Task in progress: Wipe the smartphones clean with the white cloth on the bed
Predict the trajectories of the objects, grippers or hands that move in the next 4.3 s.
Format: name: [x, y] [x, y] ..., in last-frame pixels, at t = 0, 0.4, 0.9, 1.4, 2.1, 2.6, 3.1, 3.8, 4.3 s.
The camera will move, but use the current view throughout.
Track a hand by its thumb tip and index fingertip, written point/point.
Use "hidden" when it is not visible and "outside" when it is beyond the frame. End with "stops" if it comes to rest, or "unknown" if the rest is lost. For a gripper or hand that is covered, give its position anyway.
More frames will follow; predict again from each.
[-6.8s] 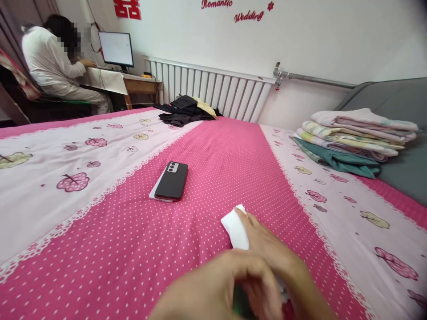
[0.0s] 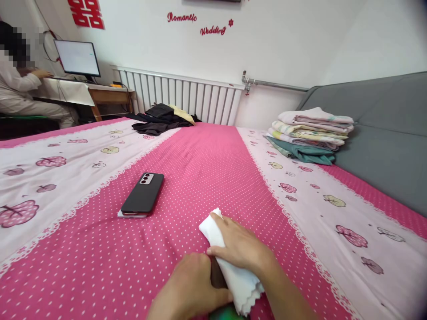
white cloth with zigzag edge: [232, 265] [233, 254] [221, 239] [214, 246] [174, 242] [171, 245] hidden [171, 234] [185, 225]
iridescent brown smartphone: [221, 283] [230, 282] [198, 233] [194, 234] [162, 223] [183, 211] [220, 279] [166, 205] [221, 200]
left hand: [227, 290]/[210, 295] [236, 274]/[230, 266] [201, 220]/[196, 218] [191, 216]/[208, 210] [146, 220]/[176, 211] [157, 263]/[167, 220] [222, 241]/[239, 233] [157, 219]/[185, 207] [192, 238]/[213, 222]
right hand: [211, 249]/[213, 213] [220, 230]/[216, 207] [213, 207]/[218, 190] [212, 204]/[218, 184] [156, 273]/[166, 225] [161, 266]/[163, 225] [214, 221]/[218, 189] [165, 262]/[166, 219] [184, 243]/[183, 206]

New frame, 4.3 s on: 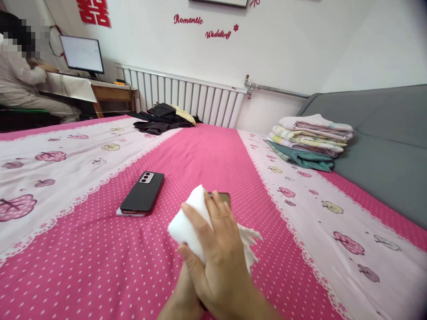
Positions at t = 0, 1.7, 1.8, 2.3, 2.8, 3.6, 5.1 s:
white cloth with zigzag edge: [193, 224] [200, 220] [206, 217] [218, 208] [179, 244] [221, 210] [203, 223]
iridescent brown smartphone: [223, 201] [210, 300] [210, 295] [205, 247] [210, 256] [219, 272] [205, 305]
left hand: [192, 238]/[214, 223] [204, 236]/[226, 231] [209, 234]/[232, 233] [195, 226]/[219, 222] unknown
right hand: [185, 243]/[185, 206] [194, 236]/[193, 201] [200, 231]/[200, 196] [212, 214]/[217, 186] [158, 270]/[156, 228] [216, 214]/[218, 185] [196, 239]/[197, 201]

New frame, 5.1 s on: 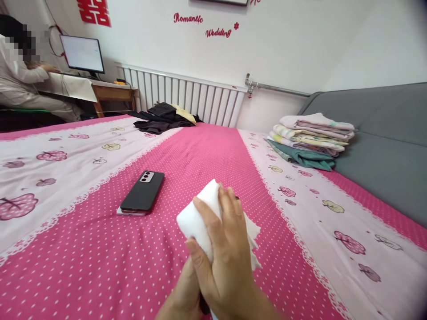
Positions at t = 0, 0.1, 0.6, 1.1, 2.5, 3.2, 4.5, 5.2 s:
white cloth with zigzag edge: [202, 222] [211, 215] [205, 218] [178, 251] [176, 253] [198, 232] [179, 246] [198, 229]
iridescent brown smartphone: [204, 304] [207, 282] [186, 235] hidden hidden hidden [174, 202] [229, 205]
left hand: [200, 240]/[222, 235] [208, 234]/[231, 233] [169, 219]/[198, 212] unknown
right hand: [196, 238]/[197, 200] [205, 228]/[208, 193] [198, 225]/[201, 194] [141, 299]/[140, 246] [144, 302]/[137, 255] [184, 251]/[180, 213] [156, 279]/[150, 237] [183, 248]/[179, 211]

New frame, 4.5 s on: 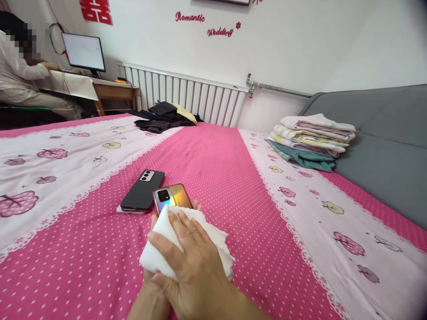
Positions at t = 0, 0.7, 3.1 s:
white cloth with zigzag edge: [179, 244] [198, 228] [207, 223]
iridescent brown smartphone: [173, 201] [229, 204] [233, 202]
left hand: [162, 233]/[170, 215] [194, 240]/[210, 225] [213, 232]/[230, 230]
right hand: [155, 277]/[149, 235] [183, 247]/[179, 210] [196, 231]/[194, 201]

